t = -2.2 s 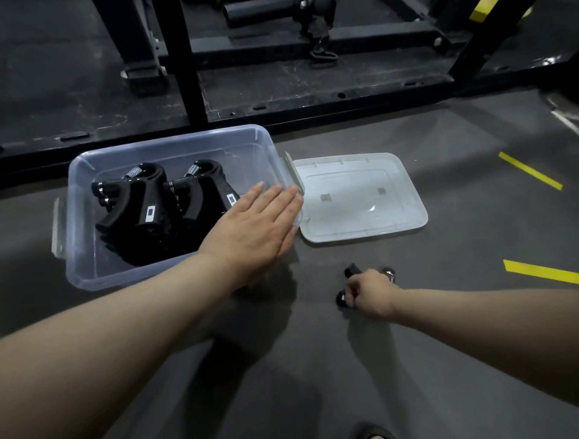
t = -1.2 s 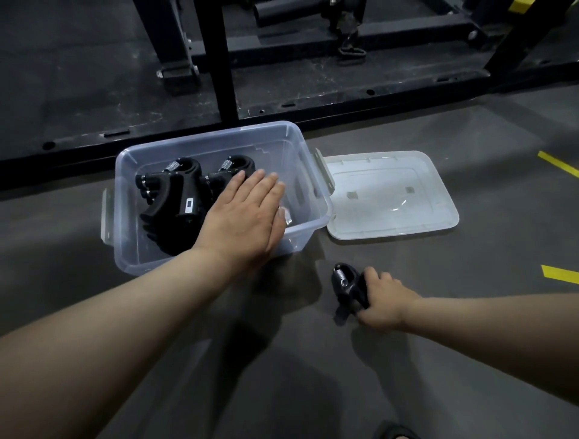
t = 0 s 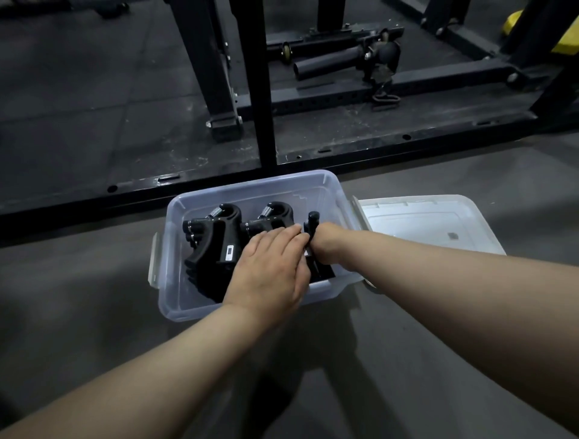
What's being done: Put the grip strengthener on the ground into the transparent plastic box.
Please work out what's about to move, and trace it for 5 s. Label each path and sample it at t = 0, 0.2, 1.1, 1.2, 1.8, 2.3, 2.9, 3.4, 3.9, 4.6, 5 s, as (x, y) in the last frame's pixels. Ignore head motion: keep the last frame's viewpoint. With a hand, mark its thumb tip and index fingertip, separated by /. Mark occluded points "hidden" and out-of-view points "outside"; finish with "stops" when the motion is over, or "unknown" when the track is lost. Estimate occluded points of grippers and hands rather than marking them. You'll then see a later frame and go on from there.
black grip strengthener: hidden hidden outside outside outside outside outside outside (30, 421) (80, 273) (81, 246)
left hand: (300, 258)/(300, 237) (300, 258)/(301, 236) (215, 282)/(212, 249) (193, 288)/(189, 251) (102, 360)/(103, 340) outside outside outside (32, 431)/(19, 428) (49, 264)/(107, 252) (65, 224)/(75, 236)
right hand: (312, 251)/(315, 248) (315, 261)/(319, 267) (257, 223)/(258, 220) (226, 244)/(230, 224) (141, 297)/(163, 256) (152, 292)/(164, 252) (151, 292)/(161, 250) (152, 294)/(164, 251) (152, 292)/(170, 252) (153, 293)/(172, 253) (124, 296)/(111, 217)

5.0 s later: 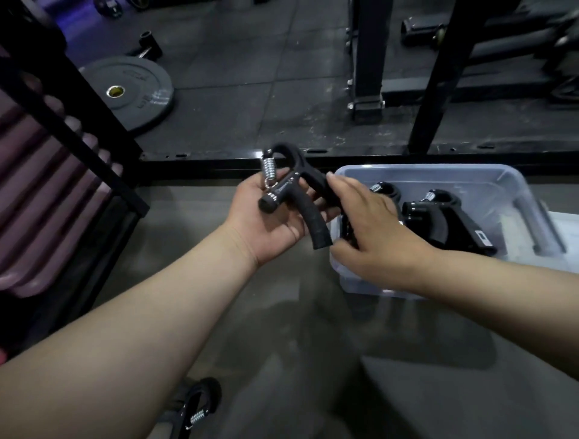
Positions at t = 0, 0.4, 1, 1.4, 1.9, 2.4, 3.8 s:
black grip strengthener: (297, 191) (414, 160) (514, 222) (489, 230) (490, 238) (480, 240) (483, 245)
left hand: (293, 170)/(304, 181) (403, 138)/(423, 168) (428, 236)/(425, 217) (422, 237)/(419, 223) stops
right hand: (337, 238)/(331, 170) (406, 195)/(397, 170) (520, 226)/(513, 238) (500, 246)/(494, 247) (504, 252)/(509, 260) (487, 254)/(471, 234) (486, 272)/(477, 256)

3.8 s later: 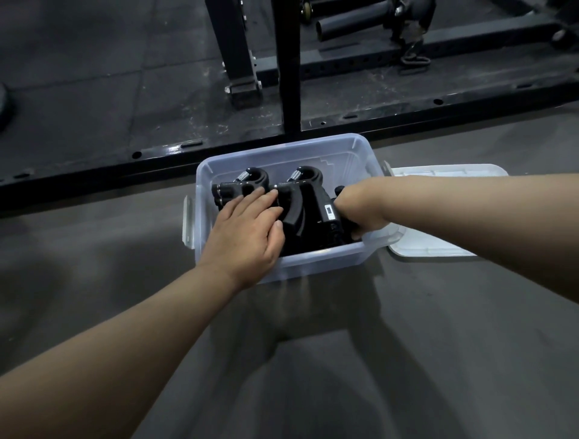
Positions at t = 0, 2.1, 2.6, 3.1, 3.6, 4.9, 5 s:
left hand: (278, 221)/(281, 207) (278, 221)/(281, 207) (277, 221)/(280, 206) (279, 222)/(280, 207) (279, 223)/(279, 203) (292, 234)/(280, 214) (293, 235)/(281, 214)
right hand: (353, 237)/(346, 224) (339, 212)/(340, 210) (352, 239)/(351, 238) (354, 243)/(353, 236) (323, 166)/(323, 177) (320, 219)/(321, 202) (316, 224)/(319, 203)

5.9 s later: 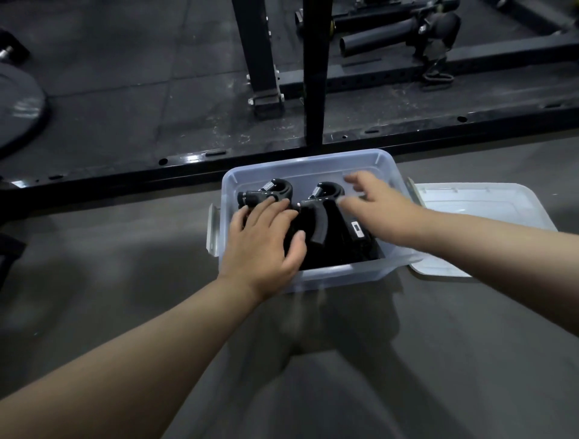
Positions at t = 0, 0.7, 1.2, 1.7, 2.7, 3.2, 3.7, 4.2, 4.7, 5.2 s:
left hand: (301, 233)/(294, 211) (301, 235)/(289, 210) (309, 246)/(301, 221) (303, 245)/(301, 219) (291, 242)/(297, 212) (290, 240)/(296, 211) (309, 236)/(303, 219) (327, 225)/(305, 219) (324, 228)/(304, 236) (322, 230)/(304, 239)
right hand: (339, 196)/(344, 177) (325, 237)/(326, 185) (341, 245)/(322, 182) (332, 247)/(322, 183) (323, 257)/(336, 270) unknown

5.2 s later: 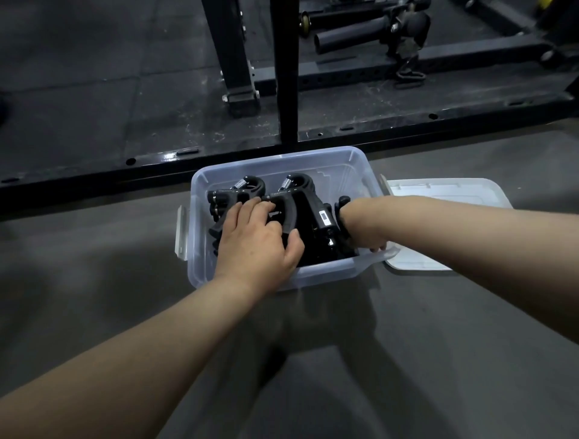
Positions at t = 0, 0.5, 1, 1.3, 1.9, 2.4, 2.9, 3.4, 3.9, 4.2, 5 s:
black grip strengthener: (344, 219) (342, 226) (337, 220) (337, 215) (336, 216) (342, 230) (344, 220) (346, 231) (344, 221) stops
right hand: (355, 244)/(358, 243) (354, 219)/(355, 216) (347, 244)/(350, 247) (354, 245)/(348, 243) (344, 244)/(344, 242) (355, 225)/(338, 220) (338, 210)/(332, 201) (352, 225)/(349, 222) (344, 241)/(336, 224) (337, 240)/(336, 229) (346, 233)/(344, 227)

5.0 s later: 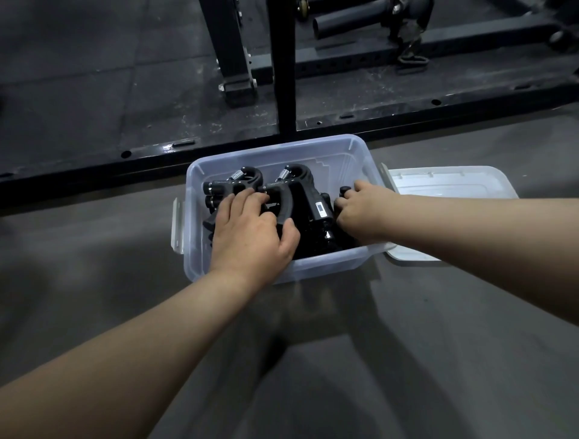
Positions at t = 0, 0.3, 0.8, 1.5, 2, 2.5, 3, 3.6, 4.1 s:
black grip strengthener: (344, 214) (344, 212) (344, 212) (344, 213) (342, 217) (340, 215) (335, 209) (328, 227) hidden
left hand: (288, 217)/(273, 230) (289, 218)/(273, 230) (289, 219)/(274, 231) (288, 218)/(273, 231) (288, 218)/(273, 231) (288, 219)/(272, 230) (285, 215)/(274, 221) (275, 213)/(270, 207) (190, 275)/(187, 234)
right hand: (345, 224)/(343, 218) (336, 223)/(334, 212) (345, 232)/(345, 226) (357, 229)/(355, 222) (347, 212)/(357, 215) (342, 241)/(349, 228) (345, 229)/(341, 235) (296, 177)/(303, 172) (256, 195)/(277, 165)

